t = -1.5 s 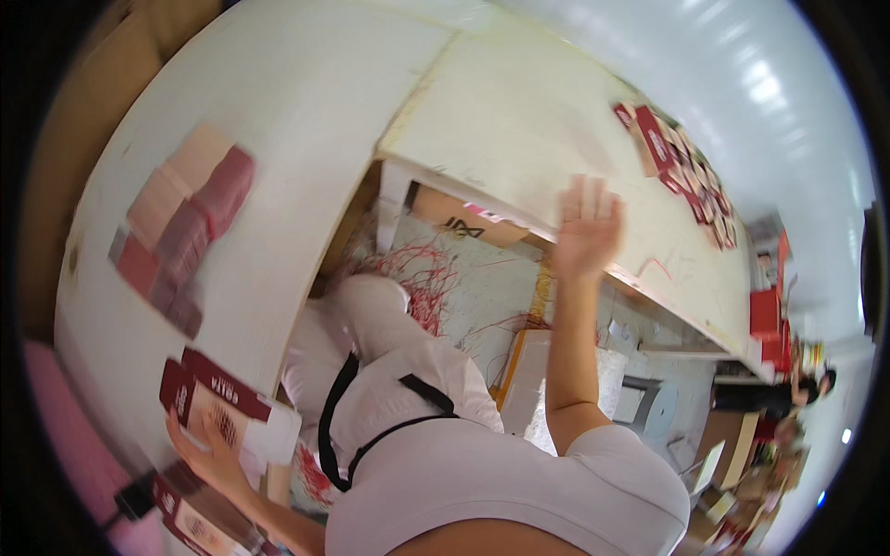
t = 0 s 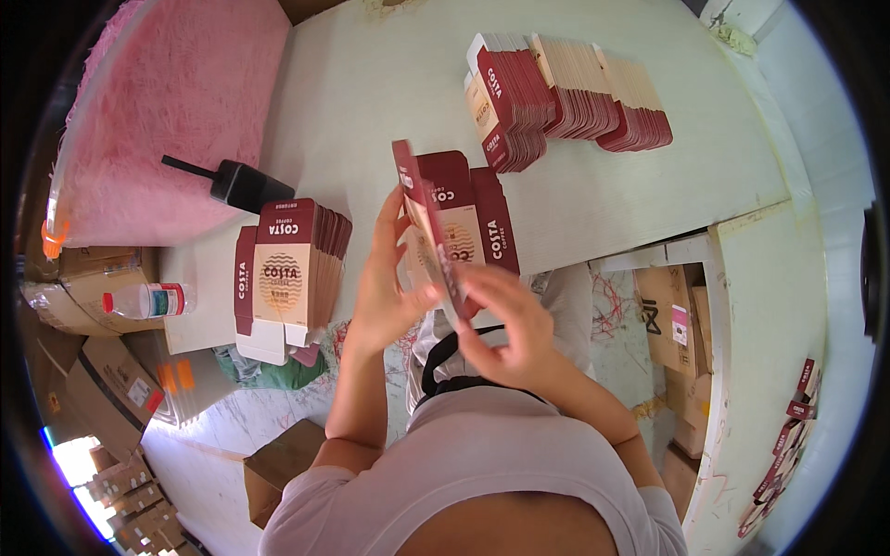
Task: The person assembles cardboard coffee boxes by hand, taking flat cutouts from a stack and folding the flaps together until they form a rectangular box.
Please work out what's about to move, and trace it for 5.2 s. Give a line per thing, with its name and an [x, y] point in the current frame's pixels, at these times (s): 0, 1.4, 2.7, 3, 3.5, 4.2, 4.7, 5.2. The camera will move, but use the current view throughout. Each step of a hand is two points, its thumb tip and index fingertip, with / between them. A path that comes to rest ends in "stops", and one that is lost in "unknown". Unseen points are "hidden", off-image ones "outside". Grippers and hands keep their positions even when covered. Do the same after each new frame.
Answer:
maroon and beige Costa coffee box: [431, 234] [504, 334] [541, 340] [544, 345] [535, 351] [534, 357] [540, 357] [566, 359]
left hand: [446, 288]/[398, 195] [459, 330]/[511, 266] [543, 325]/[518, 256] [546, 336]/[538, 256] [544, 339]/[552, 278] [531, 329]/[529, 303] [531, 322]/[532, 306] [536, 332]/[528, 297]
right hand: [462, 326]/[465, 281] [544, 293]/[569, 240] [573, 308]/[589, 287] [578, 301]/[584, 286] [579, 311]/[583, 305] [553, 341]/[554, 316] [569, 326]/[571, 321] [570, 335]/[581, 311]

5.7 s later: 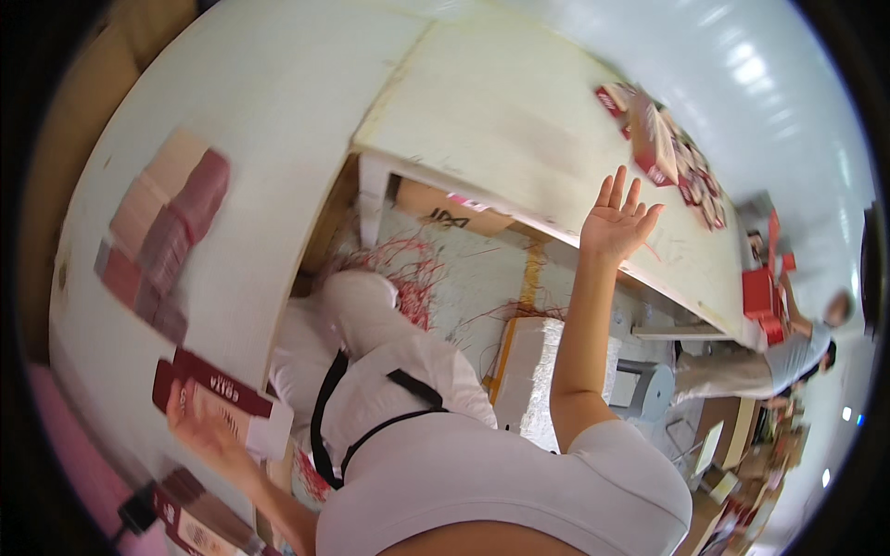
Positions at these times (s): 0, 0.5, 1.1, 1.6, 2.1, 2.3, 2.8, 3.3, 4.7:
maroon and beige Costa coffee box: [651, 139] hidden hidden hidden hidden hidden hidden [702, 188] [702, 188]
maroon and beige Costa coffee box: [222, 409] [221, 406] [214, 416] [221, 440] [244, 458] [232, 443] [276, 418] [359, 402] [383, 398]
left hand: [212, 405]/[176, 388] [231, 420]/[184, 414] [209, 435]/[178, 429] [261, 480]/[202, 382] [270, 513]/[247, 377] [279, 476]/[234, 384] [271, 415]/[209, 393] [315, 363]/[272, 318] [320, 362]/[290, 323]
right hand: [649, 204]/[630, 183] [295, 323]/[286, 303] [240, 396]/[211, 369] [279, 499]/[198, 437] [278, 504]/[250, 451] [281, 496]/[248, 437] [273, 387]/[246, 332] [325, 349]/[318, 344] [349, 362]/[335, 345]

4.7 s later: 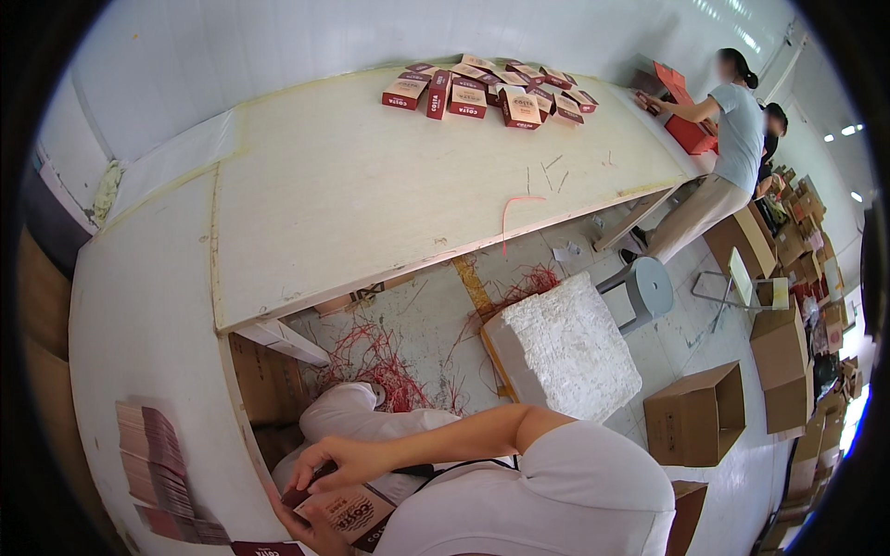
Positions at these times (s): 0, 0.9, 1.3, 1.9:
maroon and beige Costa coffee box: [348, 512] [340, 509] [339, 434] [444, 53]
left hand: [306, 504]/[275, 487] [288, 511]/[286, 495] [279, 502]/[276, 481] outside
right hand: [319, 495]/[303, 490] [318, 478]/[313, 472] [332, 391]/[325, 362] [296, 345]/[299, 342]

